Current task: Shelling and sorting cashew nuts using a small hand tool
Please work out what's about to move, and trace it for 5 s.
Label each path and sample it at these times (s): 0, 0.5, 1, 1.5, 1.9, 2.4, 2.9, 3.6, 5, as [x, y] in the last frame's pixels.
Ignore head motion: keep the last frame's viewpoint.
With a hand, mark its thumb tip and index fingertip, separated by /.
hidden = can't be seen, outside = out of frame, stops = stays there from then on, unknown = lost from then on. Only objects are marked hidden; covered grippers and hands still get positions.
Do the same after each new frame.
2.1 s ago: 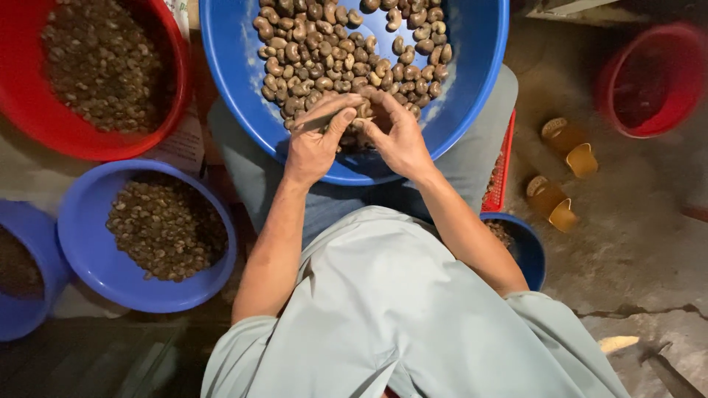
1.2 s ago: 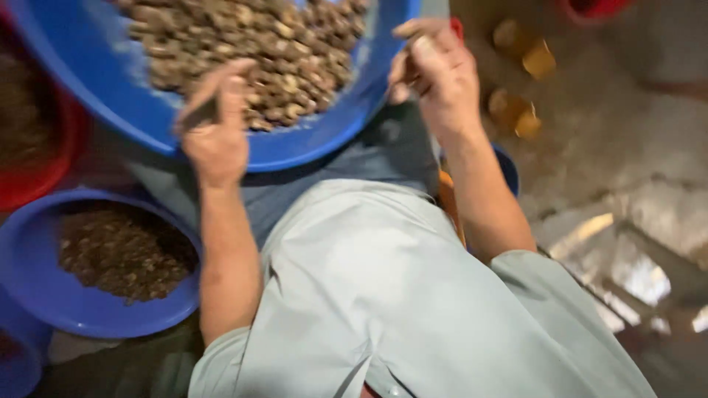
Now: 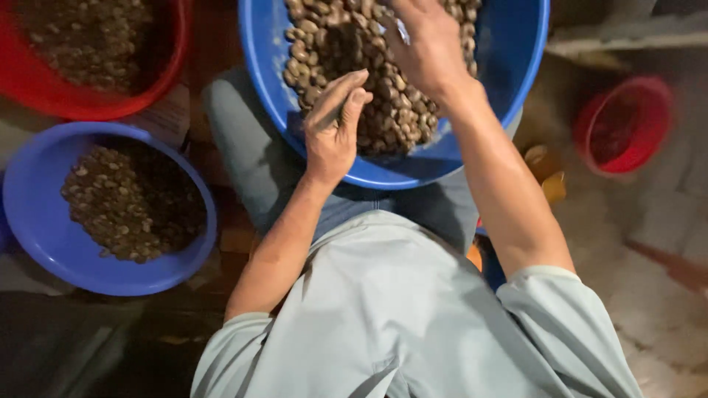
small flat metal knife: [330, 115] [324, 116] [346, 120] [352, 122] [348, 120] [352, 124] [355, 123] [350, 122] [347, 118]
handful of brown cashew nuts: hidden hidden [385, 105] [391, 110] [389, 111] [394, 113] [394, 114] [424, 113] hidden
left hand: [359, 99]/[366, 79] [348, 98]/[353, 74] [371, 101]/[384, 84] [386, 110]/[397, 100] [384, 109]/[396, 99] [389, 111]/[400, 101] [393, 115]/[406, 105] [386, 107]/[396, 98] [379, 107]/[386, 97]
right hand: [390, 19]/outside [358, 11]/outside [391, 100]/[384, 77] [392, 117]/[391, 92] [389, 124]/[394, 101] [391, 118]/[399, 106] [396, 118]/[400, 100] [424, 119]/[436, 101] [451, 36]/[448, 19]

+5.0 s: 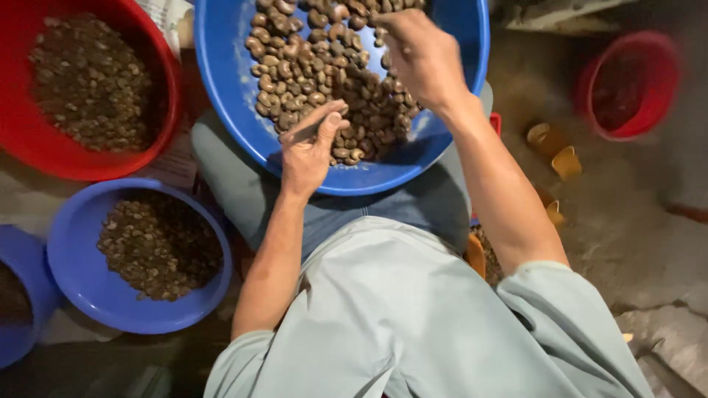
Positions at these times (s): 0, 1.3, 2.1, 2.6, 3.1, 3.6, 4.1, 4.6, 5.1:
handful of brown cashew nuts: hidden [358, 116] [350, 118] [353, 116] [386, 115] [504, 220] hidden hidden hidden
left hand: [335, 116]/[342, 106] [345, 117]/[354, 105] [335, 115]/[344, 105] [340, 117]/[350, 106] [335, 118]/[348, 104] [348, 120]/[355, 112] [352, 119]/[358, 112] [338, 121]/[345, 114] [334, 120]/[341, 108]
right hand: [390, 38]/[383, 24] [354, 124]/[360, 105] [348, 128]/[356, 110] [361, 118]/[355, 111] [388, 115]/[385, 104] [499, 219]/[503, 220] [521, 168]/[526, 159] [353, 26]/[346, 13] [337, 44]/[338, 31]

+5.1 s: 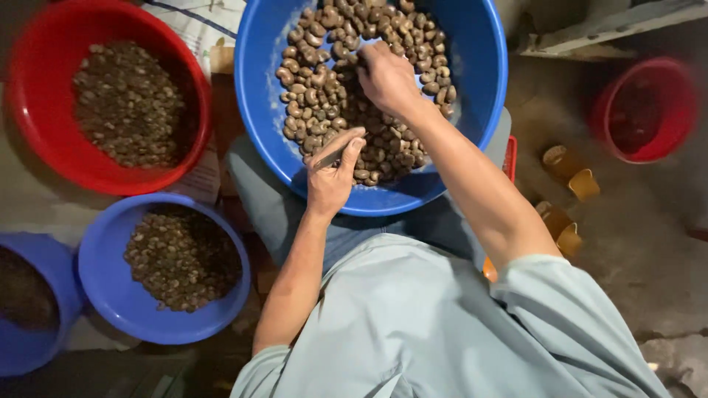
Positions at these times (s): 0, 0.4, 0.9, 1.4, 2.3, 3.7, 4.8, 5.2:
left hand: [357, 143]/[363, 131] [371, 144]/[378, 132] [370, 143]/[376, 132] [369, 144]/[376, 134] [372, 147]/[377, 139] [372, 146]/[377, 137] [359, 140]/[368, 133] [364, 139]/[371, 129]
right hand: [357, 70]/[359, 58] [378, 136]/[369, 137] [385, 144]/[376, 127] [387, 143]/[377, 125] [378, 151]/[382, 123] [375, 154]/[376, 129] [507, 268]/[518, 262] [526, 166]/[531, 153]

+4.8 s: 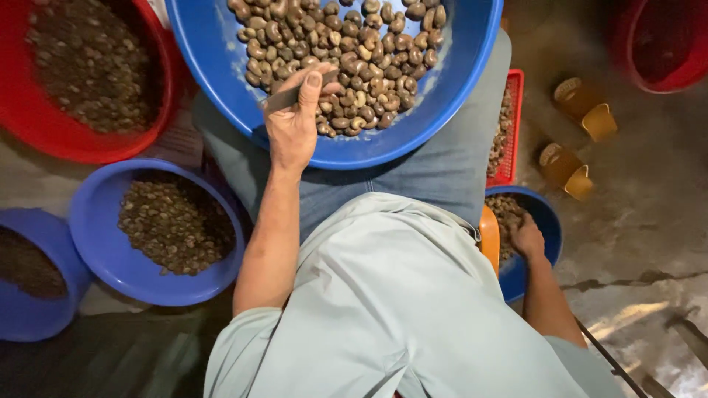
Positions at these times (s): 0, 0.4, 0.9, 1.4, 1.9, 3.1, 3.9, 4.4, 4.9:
handful of brown cashew nuts: hidden hidden hidden [353, 75] [350, 76] [354, 81] [352, 79] [352, 77] [489, 62]
left hand: [314, 79]/[328, 69] [320, 76]/[332, 65] [313, 74]/[327, 64] [326, 80]/[339, 68] [331, 82]/[341, 71] [333, 79]/[344, 67] [336, 82]/[342, 67] [335, 81]/[344, 67] [324, 76]/[331, 62]
right hand: [507, 219]/[519, 212] [522, 100]/[528, 83] [377, 88]/[375, 72] [351, 77]/[350, 66] [352, 85]/[350, 64] [349, 90]/[352, 70] [352, 89]/[350, 63] [349, 86]/[351, 62] [483, 70]/[491, 57]

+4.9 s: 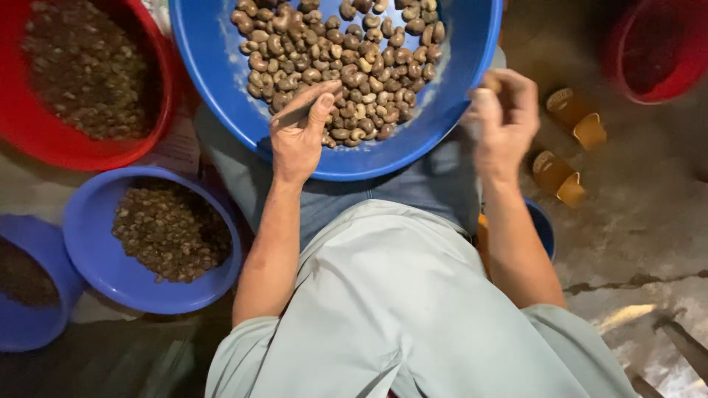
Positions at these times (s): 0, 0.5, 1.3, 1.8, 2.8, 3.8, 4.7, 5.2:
small flat metal knife: [299, 113] [303, 113] [266, 118] [264, 117] [301, 119] stops
handful of brown cashew nuts: hidden hidden hidden hidden [350, 91] [348, 100] [349, 96] [459, 95]
left hand: [328, 100]/[334, 85] [332, 98]/[340, 87] [275, 105]/[277, 75] [277, 102]/[282, 73] [329, 100]/[341, 85] [322, 102]/[334, 89] [330, 101]/[340, 91] [325, 99]/[335, 89]
right hand: [481, 94]/[489, 82] [515, 197]/[526, 198] [301, 34]/outside [318, 51]/[302, 32] [359, 94]/[351, 82] [352, 107]/[358, 94] [352, 107]/[349, 76] [453, 111]/[455, 81]

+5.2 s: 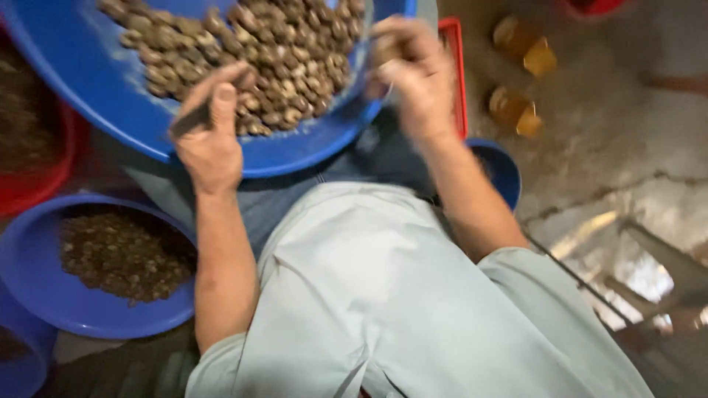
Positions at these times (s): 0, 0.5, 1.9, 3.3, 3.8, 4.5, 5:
small flat metal knife: [199, 115] [216, 109] [211, 115] [205, 116] [205, 119] [212, 120] [211, 120]
left hand: [227, 88]/[237, 71] [240, 88]/[248, 76] [232, 86]/[243, 63] [237, 87]/[243, 68] [240, 88]/[249, 67] stops
right hand: [383, 71]/[378, 35] [484, 166]/[486, 162] [264, 86]/[265, 66] [269, 81]/[260, 53] [268, 83]/[267, 54] stops

